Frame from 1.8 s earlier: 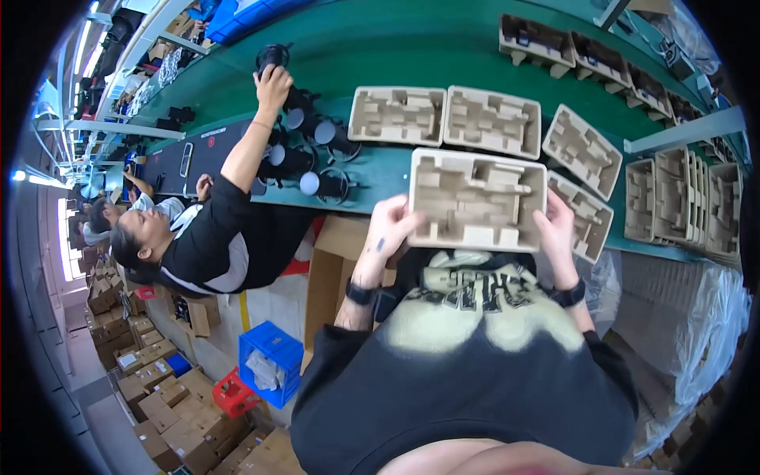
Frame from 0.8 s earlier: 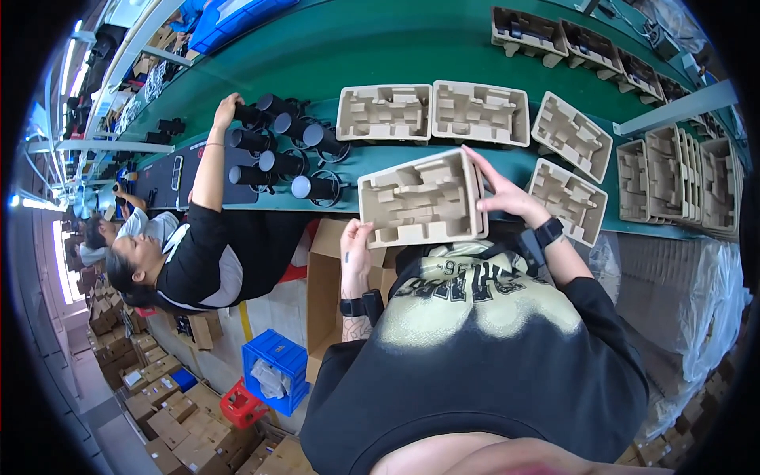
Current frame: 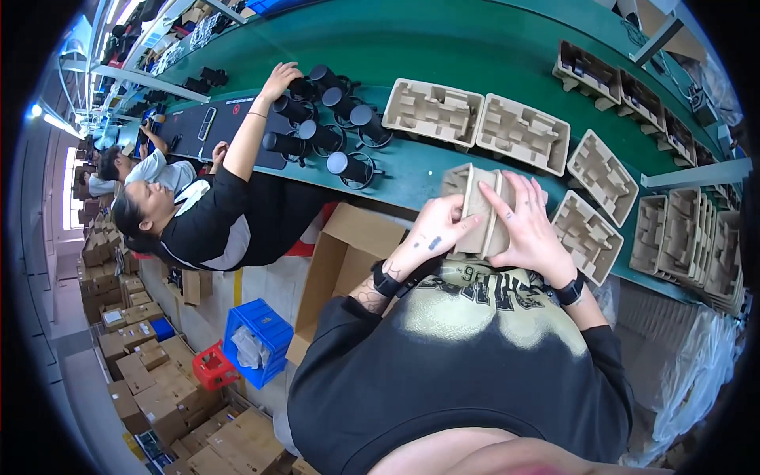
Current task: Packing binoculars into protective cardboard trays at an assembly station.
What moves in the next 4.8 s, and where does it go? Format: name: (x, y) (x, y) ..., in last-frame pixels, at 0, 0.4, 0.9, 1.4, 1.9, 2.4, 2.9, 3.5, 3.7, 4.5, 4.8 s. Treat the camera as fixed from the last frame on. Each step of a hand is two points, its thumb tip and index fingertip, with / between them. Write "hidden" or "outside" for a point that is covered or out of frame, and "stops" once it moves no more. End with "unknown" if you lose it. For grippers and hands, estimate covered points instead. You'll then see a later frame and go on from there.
beige molded pulp tray: (463, 208) (461, 189) (442, 153) (410, 173) (424, 183) (417, 169) (432, 160) (431, 184) (436, 178) (426, 156) (426, 156)
beige molded pulp tray: (499, 214) (495, 202) (515, 211) (501, 200) (504, 189) (506, 194) (508, 195) (525, 204) (524, 197) stops
beige molded pulp tray: (587, 235) (587, 235) (587, 235) (587, 235) (589, 246) (610, 252) (612, 244) stops
black binocular device: (350, 167) (350, 167) (350, 167) (350, 167) (350, 167) (350, 167) (350, 167) (350, 167) (350, 167) (344, 182) (404, 125)
left hand: (476, 219)/(475, 206) (477, 195)/(472, 182) (423, 153)/(422, 145) (449, 193)/(446, 182) (426, 192)/(421, 183) (437, 178)/(429, 168) (454, 169)/(448, 159) (477, 190)/(465, 187) (483, 188)/(470, 186) (318, 189)/(336, 179) (388, 164)/(399, 168)
right hand: (498, 255)/(487, 182) (492, 247)/(499, 167) (511, 251)/(524, 177) (524, 250)/(539, 215) (529, 241)/(546, 199) (588, 272)/(575, 246) (535, 238)/(527, 218) (567, 240)/(561, 235) (565, 232)/(557, 227) (433, 189)/(425, 133) (400, 169)/(406, 129)

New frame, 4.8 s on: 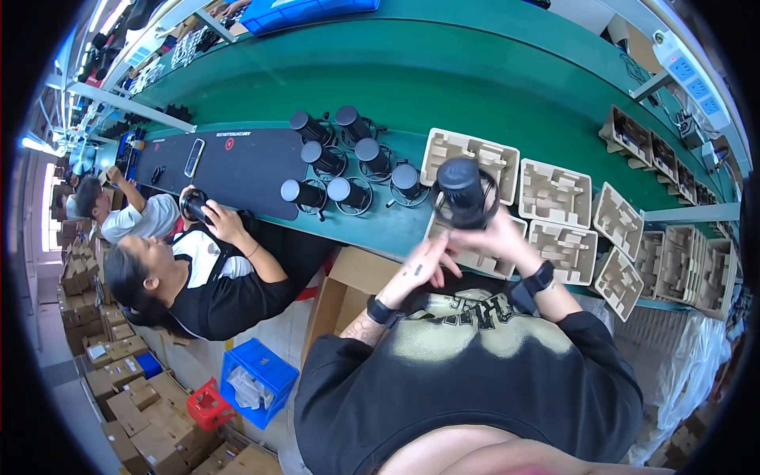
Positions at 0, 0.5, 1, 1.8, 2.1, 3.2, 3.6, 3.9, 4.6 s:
black binocular device: (463, 192) (461, 157) (468, 164) stops
black binocular device: (407, 183) (403, 185) (456, 228) (469, 233) stops
black binocular device: (347, 192) (347, 192) (347, 192) (351, 189) (490, 273) (558, 255) (547, 258) (558, 256) (559, 257)
black binocular device: (373, 156) (373, 156) (373, 156) (373, 156) (373, 156) (373, 156) (373, 156) (376, 156) (448, 237)
left hand: (438, 229)/(442, 229) (411, 194)/(394, 171) (440, 245)/(451, 251) (351, 190)/(335, 172) (452, 227)/(466, 235) (391, 185)/(402, 186) (368, 157)/(374, 156) (371, 131)/(359, 122) (462, 221)/(475, 226)
right hand: (460, 242)/(460, 194) (480, 174)/(469, 143) (462, 270)/(454, 222) (508, 242)/(508, 215) (483, 283)/(491, 235) (578, 268)/(586, 246) (561, 267)/(571, 249) (549, 267)/(559, 252) (475, 284)/(458, 242)

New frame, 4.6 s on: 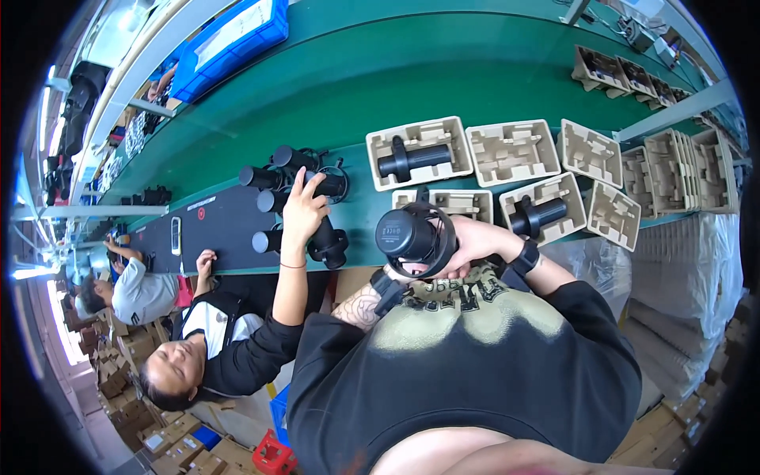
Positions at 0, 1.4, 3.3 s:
black binocular device: (413, 237) (507, 157) (507, 157)
black binocular device: (327, 185) (490, 216) (583, 155)
black binocular device: (327, 242) (327, 242) (617, 219)
left hand: (421, 218)/(437, 217) (462, 203)/(479, 205) (544, 215)/(545, 218)
right hand: (449, 276)/(423, 240) (488, 240)/(486, 185) (613, 238)/(612, 225)

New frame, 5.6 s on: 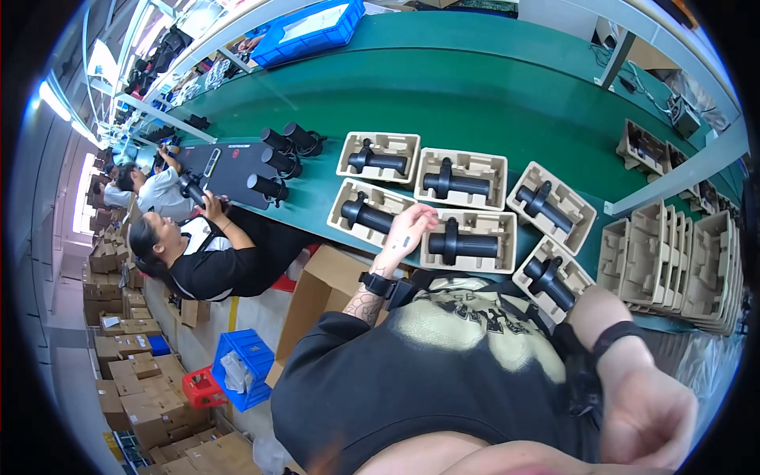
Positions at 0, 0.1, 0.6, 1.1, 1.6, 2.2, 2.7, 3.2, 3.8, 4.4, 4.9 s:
beige molded pulp tray: (370, 215) (370, 215) (370, 215) (370, 215) (370, 215) (370, 215) (370, 215) (373, 219) (376, 214) (297, 67) (332, 99)
beige molded pulp tray: (468, 241) (468, 241) (468, 241) (468, 241) (468, 241) (468, 241) (468, 241) (468, 241) (465, 227) (351, 57) (388, 96)
beige molded pulp tray: (379, 157) (379, 157) (379, 157) (382, 162) (403, 133) (470, 96) (463, 83) stops
beige molded pulp tray: (461, 179) (461, 179) (461, 179) (463, 181) (485, 145) (547, 110) (534, 95) stops
beige molded pulp tray: (551, 207) (551, 207) (551, 207) (550, 198) (567, 169) (611, 133) (603, 116) stops
beige molded pulp tray: (553, 279) (553, 279) (553, 279) (553, 279) (553, 279) (553, 279) (553, 279) (557, 260) (544, 224) (395, 45) (427, 80)
black binocular device: (375, 160) (375, 160) (375, 160) (377, 164) (397, 140) (465, 96) (463, 91) (460, 85) stops
black binocular device: (462, 243) (462, 243) (462, 243) (462, 243) (462, 243) (462, 243) (462, 243) (462, 243) (460, 230) (358, 58) hidden
black binocular device: (455, 183) (455, 183) (455, 183) (457, 186) (480, 150) (542, 113) (537, 106) (531, 97) stops
black binocular device: (544, 207) (544, 207) (544, 207) (547, 201) (562, 173) (607, 132) (603, 127) (598, 120) stops
black binocular device: (549, 280) (549, 280) (549, 280) (549, 280) (549, 280) (549, 280) (549, 280) (551, 272) (550, 238) (437, 71) hidden
left hand: (428, 214)/(435, 212) (425, 213)/(432, 211) (409, 169)/(407, 169) (428, 174)/(413, 176) (446, 141)/(434, 144) (507, 122)/(501, 100) (458, 119)/(457, 117) (418, 226)/(401, 223) (426, 223)/(416, 215) (320, 54)/(319, 52) (369, 96)/(366, 95)
right hand: outside outside (558, 313)/(565, 296) (501, 195)/(511, 178) (527, 162)/(535, 138) (575, 128)/(585, 118) (584, 176)/(583, 178) (518, 246)/(528, 253) (508, 237)/(519, 230) (387, 59)/(404, 68) (424, 91)/(429, 89)

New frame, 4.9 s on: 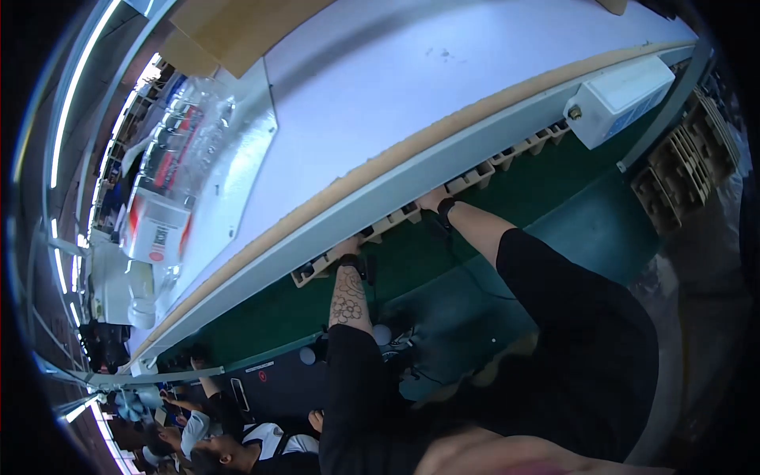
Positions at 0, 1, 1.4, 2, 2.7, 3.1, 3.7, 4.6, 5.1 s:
beige molded pulp tray: (323, 261) (431, 243) stops
beige molded pulp tray: (389, 221) (496, 198) stops
beige molded pulp tray: (461, 184) (743, 200) hidden hidden hidden hidden hidden hidden hidden
beige molded pulp tray: hidden hidden hidden hidden (587, 239) (630, 274) (641, 271) (472, 269) (472, 269)
beige molded pulp tray: hidden hidden hidden hidden hidden hidden hidden (643, 273) (670, 267)
right hand: (414, 189)/(415, 183) (717, 210)/(724, 207) (712, 145)/(727, 141) unknown

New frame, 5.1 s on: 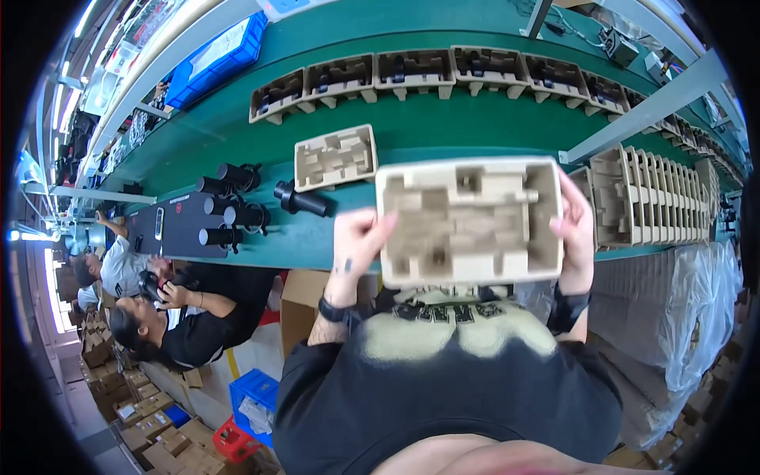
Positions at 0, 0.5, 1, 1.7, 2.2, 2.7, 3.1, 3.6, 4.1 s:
beige molded pulp tray: (470, 222) (444, 150) (426, 157) stops
beige molded pulp tray: hidden (490, 224) (487, 227) (504, 246) (546, 161) (533, 172) (528, 173) (354, 225) (376, 229)
beige molded pulp tray: hidden hidden hidden hidden hidden (536, 155) (526, 179) (534, 177) (534, 177)
left hand: (392, 205)/(382, 226) (440, 243)/(431, 243) (442, 244)/(430, 249) (438, 267)/(424, 278) (493, 146)/(486, 161) (494, 177)/(480, 178) (489, 173)/(483, 175) (309, 243)/(311, 237) (321, 210)/(313, 214)
right hand: (546, 216)/(540, 168) (483, 144)/(478, 126) (547, 196)/(550, 194) (562, 249)/(562, 217) (601, 175)/(599, 152) (572, 184)/(576, 174) (578, 180)/(573, 176) (512, 255)/(515, 245) (509, 237)/(516, 230)

